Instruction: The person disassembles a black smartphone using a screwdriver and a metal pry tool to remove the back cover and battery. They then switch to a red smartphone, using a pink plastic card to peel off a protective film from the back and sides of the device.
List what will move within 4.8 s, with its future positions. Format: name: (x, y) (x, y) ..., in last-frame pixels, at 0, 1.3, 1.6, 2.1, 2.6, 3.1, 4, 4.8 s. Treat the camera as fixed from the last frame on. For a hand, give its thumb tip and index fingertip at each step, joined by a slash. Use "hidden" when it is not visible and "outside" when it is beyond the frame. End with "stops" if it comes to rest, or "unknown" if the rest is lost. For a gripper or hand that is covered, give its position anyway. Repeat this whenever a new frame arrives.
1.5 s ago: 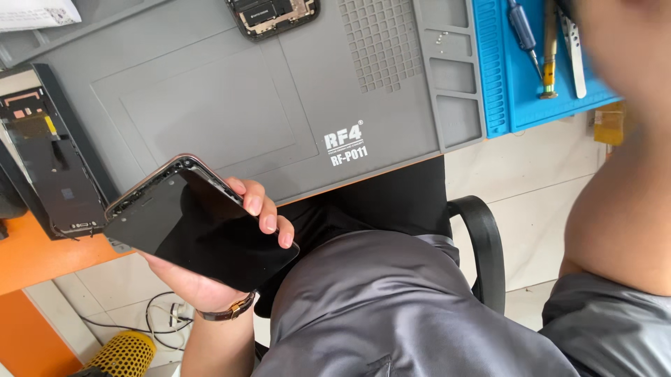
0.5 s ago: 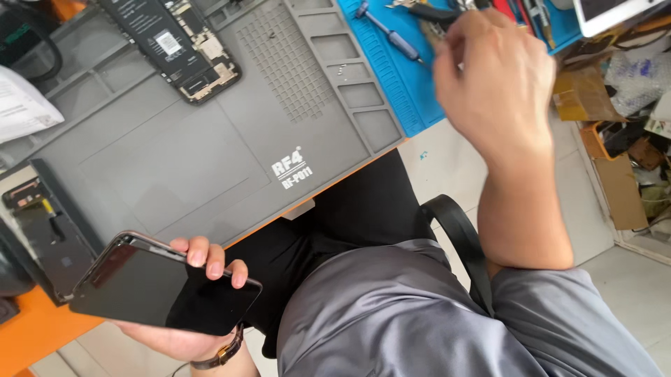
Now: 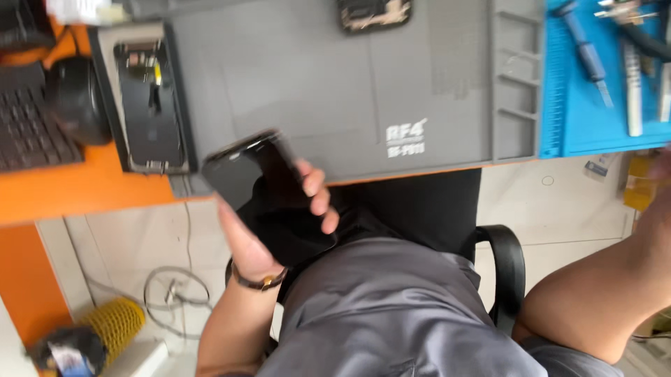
black phone display panel: (268, 199) (317, 142) (321, 136) (302, 143) (281, 151) (258, 160) (262, 165) (261, 129)
Samsung phone body with red frame: (257, 136) (294, 118) (296, 115) (308, 125) (319, 133) stops
gold and yellow Phillips screwdriver: hidden (441, 117) (446, 119) (435, 131) (459, 135) (399, 147) (424, 180) hidden
left hand: (220, 198)/(304, 174) (325, 101)/(343, 142) (322, 99)/(325, 127) unknown

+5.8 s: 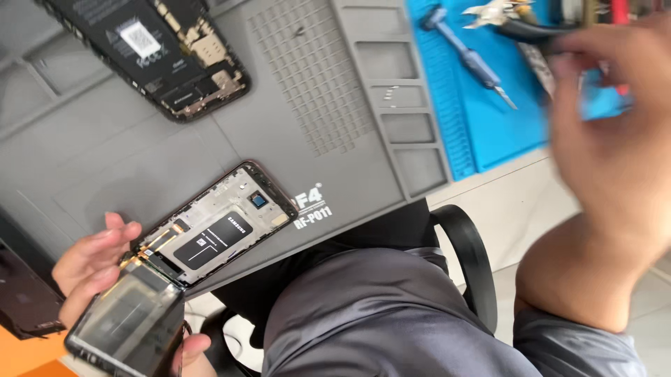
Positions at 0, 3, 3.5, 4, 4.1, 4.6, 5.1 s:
black phone display panel: (131, 319) (132, 344) (133, 346) (155, 338) (143, 345) (104, 359) (121, 356)
silver metal tweezers: (538, 65) hidden hidden (236, 224) (228, 231) (185, 233) (181, 237)
left hand: (112, 279)/(113, 235) (163, 356)/(81, 301) (170, 355)/(75, 306) (186, 315)/(97, 286) (178, 331)/(94, 289) outside/(87, 292) (174, 368)/(92, 290)

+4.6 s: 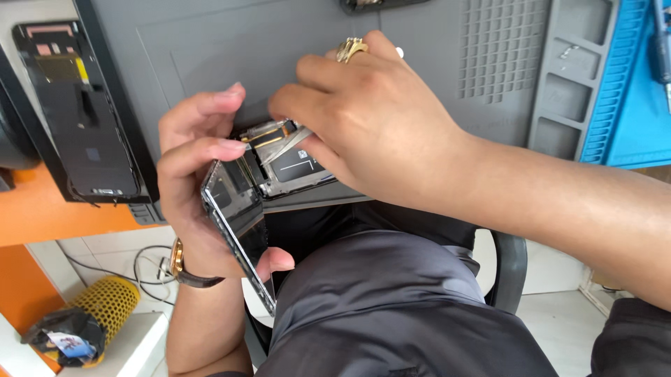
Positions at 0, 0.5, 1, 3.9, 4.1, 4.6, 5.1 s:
black phone display panel: (239, 225) (249, 230) (260, 221) (285, 232) (271, 231) (280, 217) (271, 217)
bronze screwdriver with orange and green end: hidden hidden hidden hidden hidden outside (662, 125)
left hand: (288, 263)/(234, 151) (294, 261)/(239, 151) (297, 245)/(243, 156) (283, 277)/(264, 168) (273, 270)/(258, 162) (312, 254)/(264, 152) (304, 260)/(249, 152)
right hand: (305, 126)/(290, 118) (306, 105)/(302, 125) (315, 124)/(304, 128) unknown

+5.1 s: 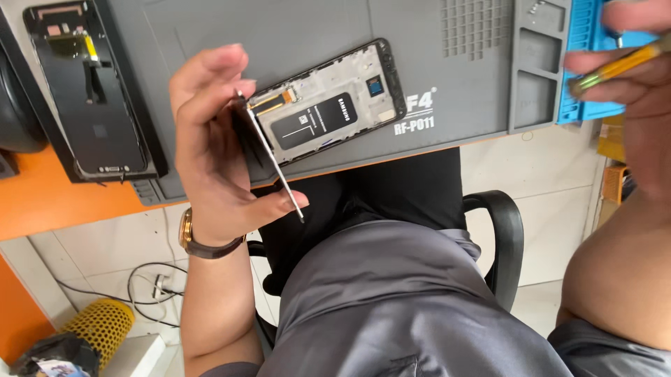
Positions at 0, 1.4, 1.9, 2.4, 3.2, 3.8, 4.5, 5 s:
black phone display panel: (267, 155) (267, 158) (267, 155) (283, 156) (288, 161) (158, 221) (161, 215) (263, 221)
gold and yellow Phillips screwdriver: hidden hidden hidden (481, 85) (305, 85) (351, 161) (344, 160) (404, 219)
bronze screwdriver with orange and green end: (624, 63) (650, 49) (650, 49) hidden hidden hidden hidden hidden
left hand: (301, 200)/(243, 90) (317, 202)/(262, 95) (318, 196)/(261, 91) (310, 203)/(249, 94) (306, 200)/(245, 96) (259, 234)/(218, 187) (158, 231)/(112, 197) (256, 242)/(229, 209)
right hand: outside/(602, 26) outside unknown

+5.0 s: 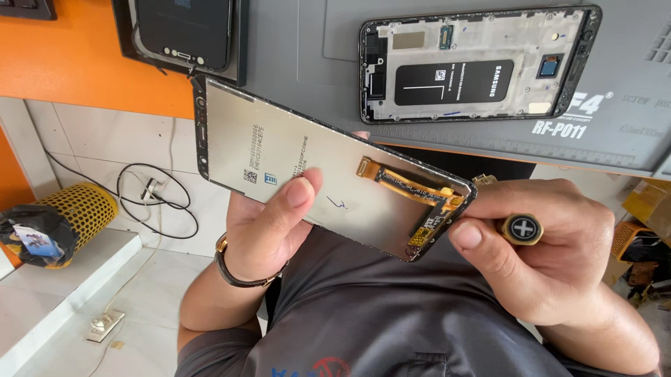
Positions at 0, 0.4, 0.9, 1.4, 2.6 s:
black phone display panel: (330, 170) (343, 168) (338, 166) (348, 178) outside
gold and yellow Phillips screwdriver: (519, 228) (557, 196) (571, 178) (541, 176) (303, 44)
left hand: (306, 190)/(287, 141) (315, 180)/(328, 159) (324, 182)/(305, 215) (341, 195)/(319, 230) outside
right hand: (462, 226)/(457, 222) (470, 200)/(475, 192) (478, 174)/(485, 174) (491, 170)/(493, 177) (225, 82)/(240, 37)

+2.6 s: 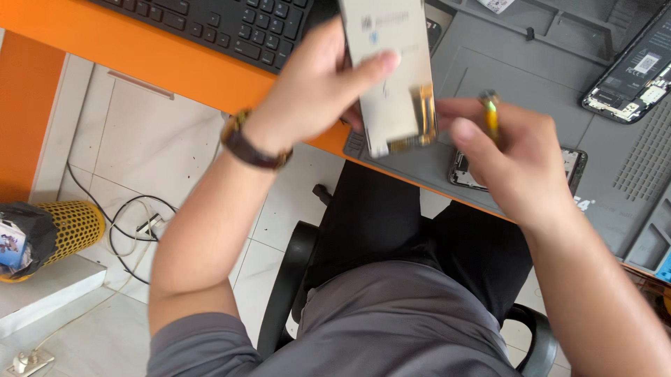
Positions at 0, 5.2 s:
gold and yellow Phillips screwdriver: (492, 117) outside
left hand: (397, 60)/(397, 39) (472, 203)/(488, 163)
right hand: (457, 122)/(436, 110) outside

